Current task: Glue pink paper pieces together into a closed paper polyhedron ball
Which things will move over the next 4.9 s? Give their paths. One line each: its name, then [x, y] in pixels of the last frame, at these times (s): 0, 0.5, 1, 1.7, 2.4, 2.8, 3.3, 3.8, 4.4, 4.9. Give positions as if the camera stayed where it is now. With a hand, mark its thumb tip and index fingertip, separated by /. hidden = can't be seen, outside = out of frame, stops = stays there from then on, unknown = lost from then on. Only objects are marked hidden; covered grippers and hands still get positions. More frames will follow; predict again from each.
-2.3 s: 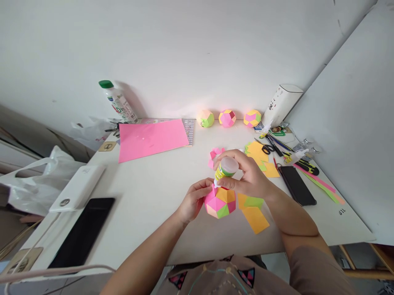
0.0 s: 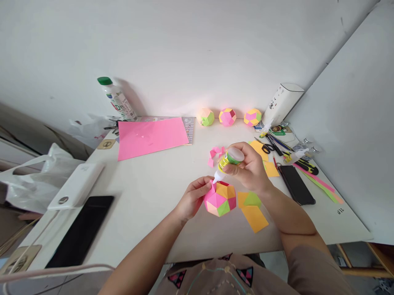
right hand: [222, 169]/[230, 156] [220, 185]/[222, 159] [219, 180]/[220, 157] [221, 173]/[222, 155] [219, 174]/[220, 158] [218, 180]/[219, 160] [217, 179]/[219, 159] [220, 176]/[223, 156] [218, 178]/[221, 159] [217, 185]/[219, 161]

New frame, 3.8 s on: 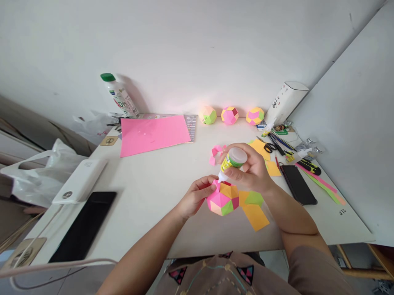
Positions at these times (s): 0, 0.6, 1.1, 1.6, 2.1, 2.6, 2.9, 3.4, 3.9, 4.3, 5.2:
right hand: [223, 174]/[226, 154] [222, 176]/[224, 157] [221, 183]/[222, 159] [225, 175]/[228, 155] [221, 181]/[224, 160] [221, 179]/[224, 160] [220, 181]/[224, 165] [221, 174]/[226, 157] [222, 181]/[226, 161] [221, 174]/[225, 158] [219, 179]/[225, 162]

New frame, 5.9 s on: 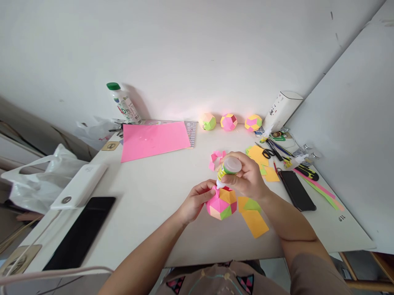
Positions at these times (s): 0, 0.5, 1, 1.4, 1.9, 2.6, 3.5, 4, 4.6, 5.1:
right hand: [219, 180]/[224, 165] [220, 176]/[225, 163] [220, 179]/[223, 165] [218, 181]/[222, 168] [218, 182]/[222, 168] [218, 183]/[221, 167] [223, 173]/[226, 160] [224, 172]/[228, 159] [224, 173]/[226, 160] [221, 177]/[226, 164]

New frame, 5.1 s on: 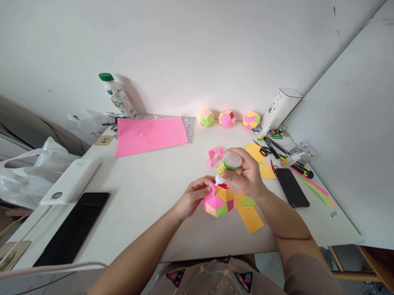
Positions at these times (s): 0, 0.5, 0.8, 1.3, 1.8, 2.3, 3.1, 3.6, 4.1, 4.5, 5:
glue bottle with yellow-green label: [228, 165] [231, 156] [235, 151] [226, 156] [227, 160] [224, 163] stops
left hand: [213, 187]/[213, 191] [210, 185]/[213, 188] [210, 185]/[213, 186] [212, 182]/[216, 182] [211, 181]/[215, 183] [212, 181]/[215, 184] [211, 181]/[214, 185] stops
right hand: [218, 174]/[223, 160] [224, 159]/[228, 148] [243, 135]/[236, 139] [228, 146]/[224, 145] [220, 163]/[218, 163] [214, 168]/[213, 166] [215, 164]/[215, 164] [214, 166]/[216, 166] [214, 169]/[214, 167] [217, 166]/[215, 168] [215, 168]/[215, 169]

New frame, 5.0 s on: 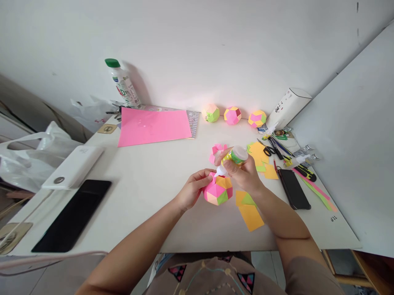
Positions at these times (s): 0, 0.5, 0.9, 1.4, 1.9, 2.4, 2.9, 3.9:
right hand: [222, 164]/[221, 164] [222, 166]/[221, 163] [227, 160]/[225, 159] [230, 160]/[225, 160] [229, 162]/[224, 162] [227, 160]/[224, 162] [226, 159]/[223, 165] [223, 162]/[221, 162]

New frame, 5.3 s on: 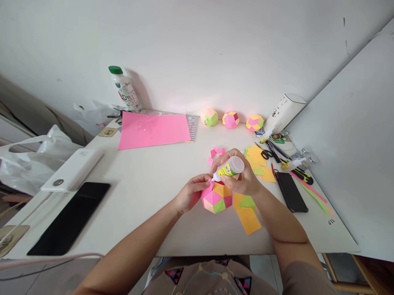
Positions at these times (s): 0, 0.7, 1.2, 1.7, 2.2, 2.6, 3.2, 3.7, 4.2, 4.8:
glue bottle with yellow-green label: [229, 169] [230, 169] [229, 169] [232, 173] [237, 177] [231, 164] [234, 190] stops
unfinished pink, orange and green paper polyhedron ball: [217, 197] [217, 196] [217, 197] [218, 198] [217, 197] [214, 189] [212, 188] [209, 189] stops
left hand: [213, 183]/[213, 185] [212, 183]/[212, 185] [210, 182]/[210, 183] [210, 183]/[211, 185] [208, 182]/[209, 184] [208, 180]/[211, 185] stops
right hand: [220, 180]/[224, 166] [222, 179]/[226, 164] [226, 178]/[229, 164] [228, 185]/[230, 170] [234, 191]/[235, 175] [229, 169]/[223, 158] [223, 166]/[215, 168] [213, 183]/[203, 179] [214, 185]/[209, 179] [213, 184]/[208, 180]

